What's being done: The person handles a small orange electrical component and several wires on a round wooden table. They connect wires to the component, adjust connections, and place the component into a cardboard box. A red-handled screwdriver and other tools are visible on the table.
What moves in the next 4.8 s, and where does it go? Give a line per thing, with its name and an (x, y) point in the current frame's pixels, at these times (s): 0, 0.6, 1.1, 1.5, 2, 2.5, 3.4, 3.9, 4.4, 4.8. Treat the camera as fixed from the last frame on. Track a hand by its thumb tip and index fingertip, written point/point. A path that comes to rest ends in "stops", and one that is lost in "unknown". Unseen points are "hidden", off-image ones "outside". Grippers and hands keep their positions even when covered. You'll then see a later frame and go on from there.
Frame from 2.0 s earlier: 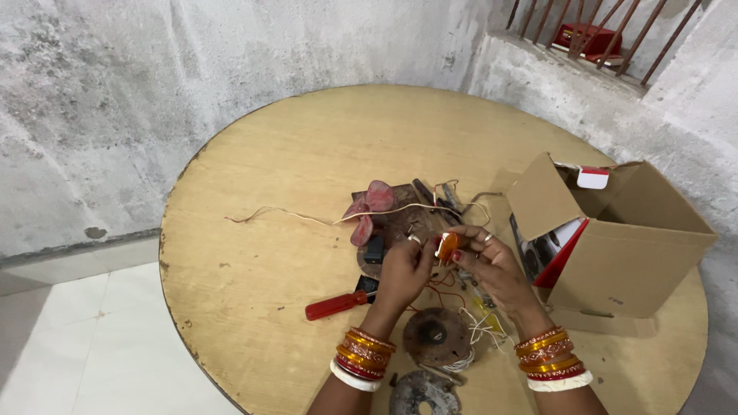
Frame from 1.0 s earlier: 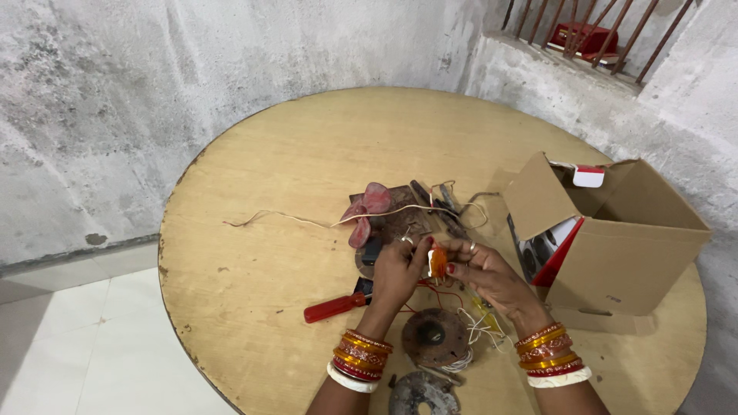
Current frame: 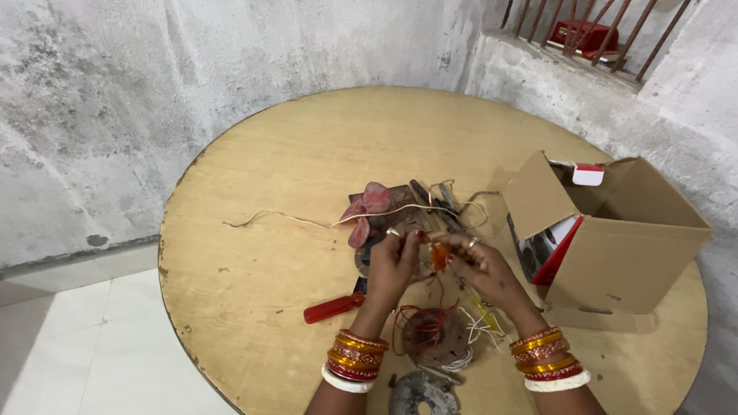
orange two-pin plug: (439, 255) (454, 236) (458, 234) (436, 259) (443, 249) (471, 224) (439, 257) (457, 233) (465, 230) (471, 228)
left hand: (418, 234)/(424, 242) (439, 249)/(435, 256) (448, 260)/(448, 260) (422, 240)/(420, 247) (422, 240)/(428, 247) (456, 267)/(445, 272) (413, 233)/(420, 247) (425, 239)/(431, 235) (439, 248)/(440, 246) (426, 239)/(435, 232)
right hand: (448, 259)/(440, 240) (465, 244)/(459, 226) (464, 241)/(463, 224) (444, 263)/(434, 245) (456, 252)/(445, 234) (479, 231)/(478, 216) (451, 259)/(439, 241) (469, 240)/(461, 223) (474, 238)/(465, 220) (480, 238)/(471, 218)

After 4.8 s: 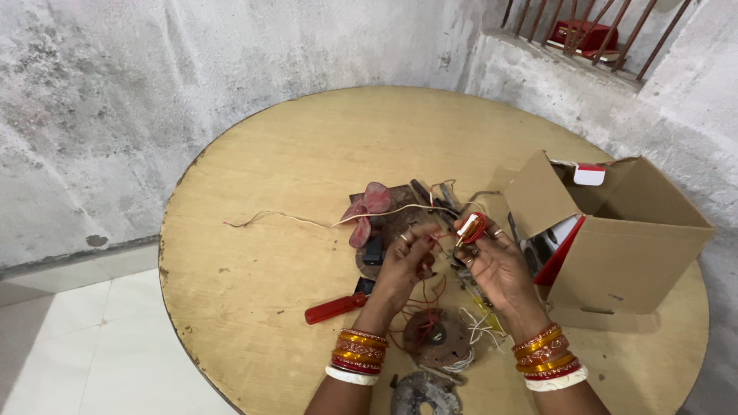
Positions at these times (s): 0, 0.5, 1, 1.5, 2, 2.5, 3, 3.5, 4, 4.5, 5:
orange two-pin plug: (472, 228) (470, 228) (483, 223) (472, 225) (435, 256) (434, 267) (428, 271) (443, 240) (456, 231) (457, 233) (442, 275)
thin red wire: (422, 309) (424, 311) (414, 307) (406, 320) (406, 303) (408, 302) (406, 299) (412, 296) (376, 289) (445, 258) (432, 294)
left hand: (427, 239)/(436, 232) (440, 251)/(448, 241) (442, 255)/(435, 257) (453, 267)/(439, 264) (425, 243)/(418, 243) (426, 240)/(424, 244) (418, 234)/(417, 230) (425, 241)/(428, 244) (446, 258)/(439, 256) (447, 264)/(440, 262) (431, 261)/(418, 257)
right hand: (481, 238)/(472, 218) (482, 237)/(470, 219) (491, 233)/(486, 214) (480, 230)/(479, 214) (442, 259)/(433, 242) (446, 266)/(432, 254) (437, 271)/(424, 258) (457, 247)/(449, 230) (463, 235)/(463, 223) (458, 243)/(461, 223) (448, 273)/(433, 263)

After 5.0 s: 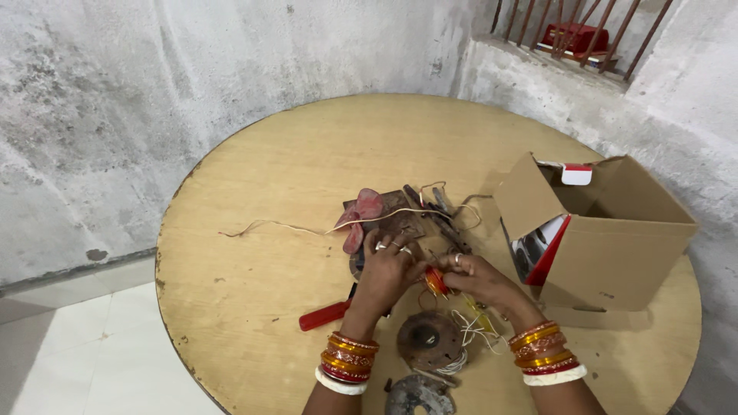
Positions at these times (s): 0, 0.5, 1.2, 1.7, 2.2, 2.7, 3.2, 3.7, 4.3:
orange two-pin plug: (436, 280) (435, 269) (467, 229) (514, 216) (527, 216) (527, 216) (454, 236) (447, 235) (434, 248)
thin red wire: (427, 300) (446, 301) (418, 246) (378, 237) (381, 234) (380, 233) (336, 267) (343, 272) (337, 272)
left hand: (424, 266)/(412, 263) (423, 261)/(414, 264) (405, 243)/(400, 251) (335, 227)/(355, 234) (299, 242)/(308, 234) (295, 242)/(291, 231) (367, 235)/(369, 216) (432, 260)/(435, 256) (422, 253)/(417, 262)
right hand: (442, 278)/(428, 268) (445, 268)/(428, 250) (471, 236)/(468, 218) (516, 222)/(521, 208) (530, 222)/(540, 207) (528, 223)/(542, 206) (461, 243)/(454, 222) (454, 243)/(450, 221) (440, 255)/(435, 232)

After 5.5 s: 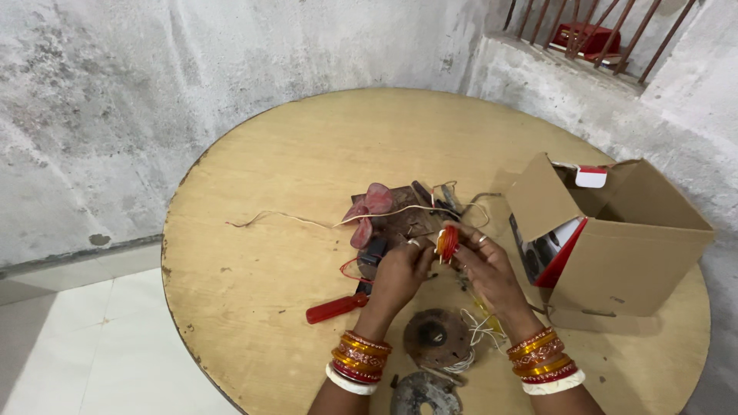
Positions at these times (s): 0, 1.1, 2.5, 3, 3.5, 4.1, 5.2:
orange two-pin plug: (446, 242) (474, 227) (452, 242) (435, 268) (444, 248) (457, 235) (470, 229)
thin red wire: (348, 270) (361, 277) (357, 286) (406, 304) (407, 310) (446, 305) (425, 306)
left hand: (433, 251)/(430, 252) (436, 260)/(438, 246) (442, 250)/(435, 246) (429, 244)/(418, 240) (427, 242)/(425, 246) (448, 262)/(441, 261) (439, 251)/(448, 251)
right hand: (459, 247)/(449, 226) (484, 233)/(480, 212) (457, 249)/(452, 225) (445, 270)/(432, 248) (458, 254)/(444, 231) (467, 241)/(460, 221) (478, 233)/(477, 215)

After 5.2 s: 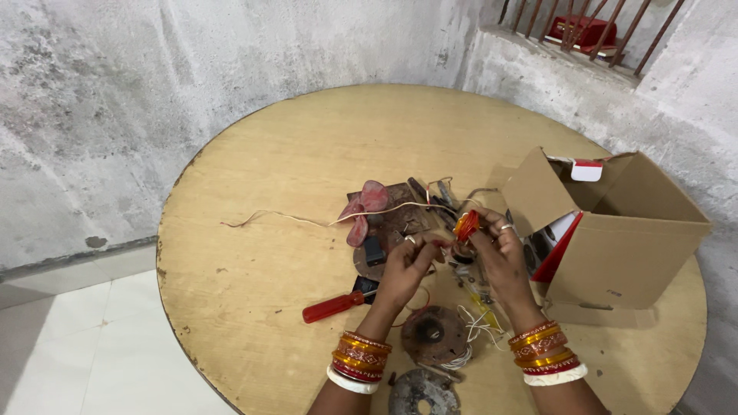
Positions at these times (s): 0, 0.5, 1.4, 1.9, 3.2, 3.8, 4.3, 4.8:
orange two-pin plug: (466, 225) (472, 223) (491, 217) (509, 213) (517, 209) stops
thin red wire: (422, 303) (447, 280) (451, 260) (442, 261) (446, 246) (403, 243) (444, 280) (445, 276)
left hand: (435, 248)/(444, 247) (432, 248)/(436, 251) (445, 280)/(443, 274) (438, 266)/(430, 263) (427, 252)/(418, 237) (338, 226)/(352, 208) (383, 233)/(416, 210) (430, 276)/(413, 268)
right hand: (474, 229)/(473, 211) (480, 227)/(478, 210) (496, 222)/(497, 209) (516, 217)/(519, 204) (525, 215)/(531, 199) (521, 219)/(527, 201) stops

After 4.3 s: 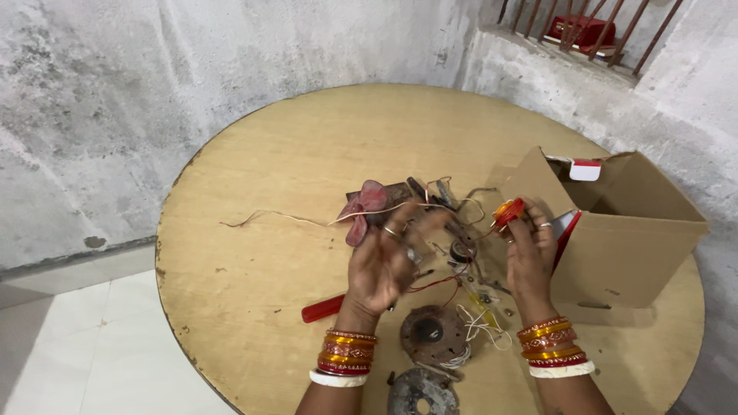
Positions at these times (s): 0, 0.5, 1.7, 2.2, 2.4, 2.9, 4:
orange two-pin plug: (509, 211) (512, 211) (519, 211) (516, 210) (516, 211) (516, 212) (525, 208)
thin red wire: (442, 279) (443, 275) (416, 238) (424, 230) (430, 235) (412, 231) (356, 239)
left hand: (381, 232)/(414, 209) (428, 275)/(411, 267) (420, 247)/(410, 244) (413, 236)/(420, 230) (420, 253)/(424, 250) (399, 233)/(392, 210) (254, 229)/(237, 227)
right hand: (516, 218)/(521, 202) (519, 219)/(523, 203) (525, 217)/(531, 203) (522, 216)/(527, 202) (522, 218)/(528, 202) (521, 218)/(528, 203) (529, 213)/(537, 199)

